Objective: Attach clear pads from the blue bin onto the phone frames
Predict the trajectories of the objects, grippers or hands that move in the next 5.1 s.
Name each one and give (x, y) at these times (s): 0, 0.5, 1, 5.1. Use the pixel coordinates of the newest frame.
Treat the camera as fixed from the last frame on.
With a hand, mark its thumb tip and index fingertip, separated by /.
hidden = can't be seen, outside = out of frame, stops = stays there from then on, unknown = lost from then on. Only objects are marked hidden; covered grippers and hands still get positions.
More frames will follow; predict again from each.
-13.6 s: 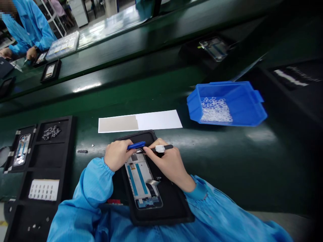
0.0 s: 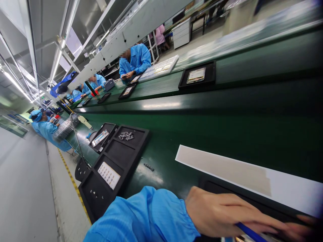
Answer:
blue pen-shaped pressing tool: (251, 233) (228, 222) (205, 210) (229, 193)

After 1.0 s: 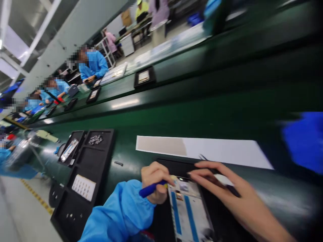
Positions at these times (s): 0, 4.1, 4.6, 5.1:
blue pen-shaped pressing tool: (154, 188) (167, 166) (164, 163) (161, 160)
left hand: (163, 193)/(175, 186) (179, 167)/(174, 167) unknown

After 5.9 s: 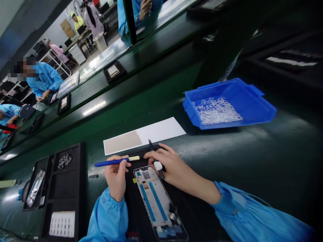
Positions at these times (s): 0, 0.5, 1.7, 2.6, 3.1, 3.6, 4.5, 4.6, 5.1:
blue pen-shaped pressing tool: (117, 161) (131, 171) (142, 174) (155, 188) (152, 187) (147, 153) (145, 152) (138, 150) (138, 158)
black tweezers with white tape: (156, 161) (158, 161) (157, 161) hidden hidden (158, 128) (161, 128) (169, 139) (170, 159)
left hand: (125, 157)/(120, 159) (139, 168)/(140, 168) (147, 171)/(149, 170) (147, 178)/(147, 173) (147, 180)/(150, 168) (142, 149)/(142, 145) (138, 149)/(140, 144) (133, 148)/(135, 143) (140, 161)/(141, 163)
right hand: (158, 166)/(145, 160) (161, 166)/(146, 159) (164, 168)/(146, 159) unknown

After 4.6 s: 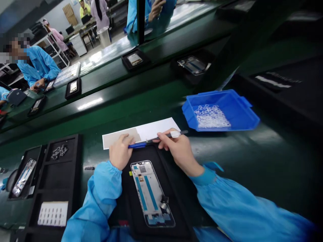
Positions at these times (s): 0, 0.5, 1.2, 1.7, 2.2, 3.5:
blue pen-shaped pressing tool: (136, 145) (136, 152) (139, 156) (140, 156) (140, 157) (141, 154)
black tweezers with white tape: (169, 136) (169, 154) (166, 158) (165, 157) (165, 158) (169, 159)
left hand: (131, 143)/(134, 138) (137, 155)/(138, 157) (140, 160)/(139, 161) stops
right hand: (156, 132)/(161, 138) (154, 152)/(158, 158) (152, 155)/(157, 163) stops

